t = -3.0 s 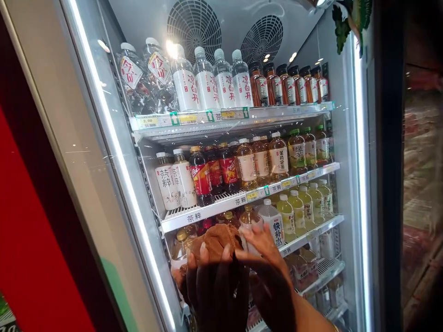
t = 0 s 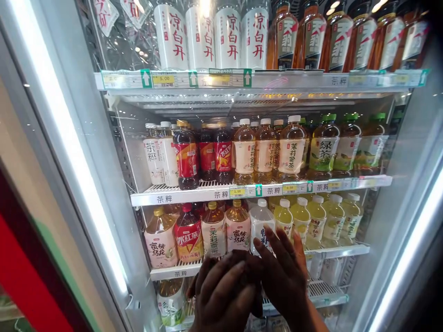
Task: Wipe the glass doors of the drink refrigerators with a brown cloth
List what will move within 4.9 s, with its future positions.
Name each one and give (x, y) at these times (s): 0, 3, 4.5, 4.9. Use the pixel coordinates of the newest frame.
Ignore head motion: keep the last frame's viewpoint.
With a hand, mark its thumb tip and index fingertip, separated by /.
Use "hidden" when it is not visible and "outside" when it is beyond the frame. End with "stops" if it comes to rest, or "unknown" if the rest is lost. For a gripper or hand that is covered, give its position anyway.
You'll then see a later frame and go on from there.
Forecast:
brown cloth: (234, 275) (281, 255) (358, 237) (364, 242)
left hand: (244, 285)/(250, 284) (278, 260)/(286, 260) (353, 247)/(371, 247) (360, 254)/(380, 255)
right hand: (261, 258)/(256, 242) (311, 254)/(295, 240) (380, 236)/(393, 214) (386, 236)/(399, 216)

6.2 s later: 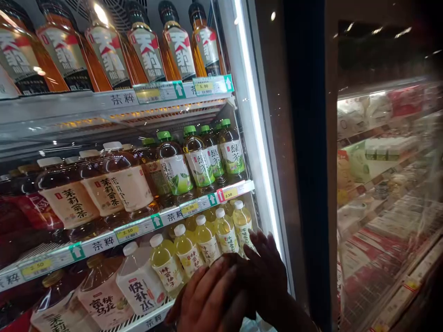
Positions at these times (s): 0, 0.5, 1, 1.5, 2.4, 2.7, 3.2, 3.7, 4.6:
brown cloth: (225, 277) (233, 243) (243, 229) (241, 198) (183, 124) (209, 151) (158, 154) (124, 179) outside
left hand: (232, 299)/(247, 291) (232, 265)/(247, 250) (244, 242)/(260, 228) (231, 211)/(248, 203) (128, 158)/(96, 77) (106, 187)/(59, 127) (94, 198)/(53, 147) (36, 216)/outside outside
right hand: (250, 271)/(244, 250) (249, 211)/(241, 187) (256, 194)/(243, 173) (250, 165)/(238, 134) (180, 153)/(161, 114) (202, 171)/(189, 150) (161, 174)/(135, 153) (131, 202)/(104, 185) outside

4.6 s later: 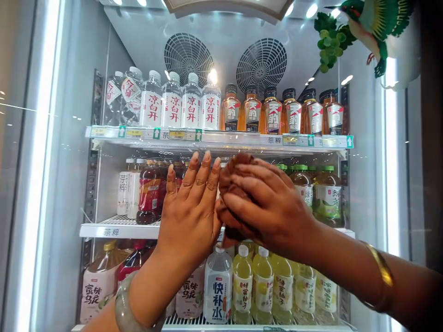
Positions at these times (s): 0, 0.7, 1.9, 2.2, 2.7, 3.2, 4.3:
brown cloth: (237, 196) (209, 197) (136, 144) (110, 180) (53, 167) (41, 125) (95, 39)
left hand: (218, 200)/(222, 162) (168, 198)/(168, 161) (120, 187)/(113, 150) (100, 195)/(99, 160) (58, 177)/(50, 138) (38, 140)/(41, 105) (63, 81)/(67, 48)
right hand: (233, 214)/(225, 197) (205, 214)/(197, 200) (121, 148)/(127, 137) (101, 188)/(92, 180) (49, 182)/(36, 170) (25, 136)/(30, 126) (80, 69)/(88, 30)

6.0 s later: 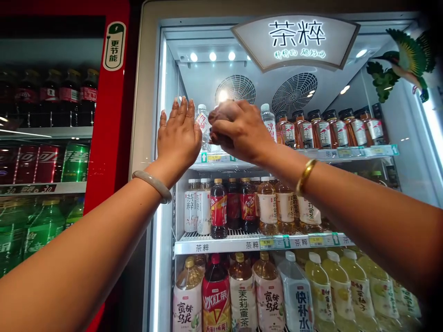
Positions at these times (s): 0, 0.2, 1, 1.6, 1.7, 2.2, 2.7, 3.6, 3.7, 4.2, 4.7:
brown cloth: (223, 125) (254, 104) (303, 107) (336, 108) (336, 95) (329, 100) (337, 107) (368, 130) (358, 133) (384, 150) (392, 164)
left hand: (197, 127)/(195, 100) (209, 129)/(205, 101) (289, 119)/(283, 93) (295, 122)/(287, 99) (295, 121)/(287, 98) (301, 128)/(297, 102) (314, 142)/(306, 115) (330, 158)/(325, 128) (332, 161)/(323, 133) (362, 185)/(359, 155) (362, 184)/(358, 156)
right hand: (216, 131)/(216, 125) (241, 115)/(240, 111) (292, 114)/(293, 105) (320, 120)/(321, 111) (319, 109)/(322, 100) (315, 113)/(315, 106) (325, 122)/(325, 114) (353, 144)/(355, 132) (348, 147)/(350, 135) (372, 169)/(372, 159) (381, 178)/(385, 165)

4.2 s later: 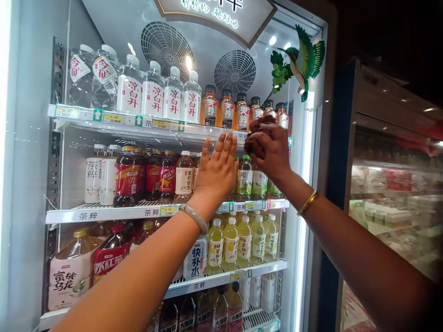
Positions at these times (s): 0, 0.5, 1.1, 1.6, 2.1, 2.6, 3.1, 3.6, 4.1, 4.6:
brown cloth: (259, 136) (265, 150) (267, 185) (260, 201) (253, 222) (217, 245) (168, 263) (99, 277) (12, 260) outside
left hand: (236, 163)/(238, 137) (238, 163)/(239, 139) (242, 184)/(244, 159) (242, 196)/(243, 172) (224, 224)/(226, 198) (178, 229)/(172, 202) (134, 244)/(124, 214) (60, 259)/(47, 227) outside outside
right hand: (252, 153)/(251, 143) (258, 161)/(260, 150) (262, 197)/(261, 191) (254, 215)/(253, 208) (241, 231)/(241, 224) (206, 258)/(204, 250) (162, 277)/(152, 271) (93, 303)/(64, 299) outside outside

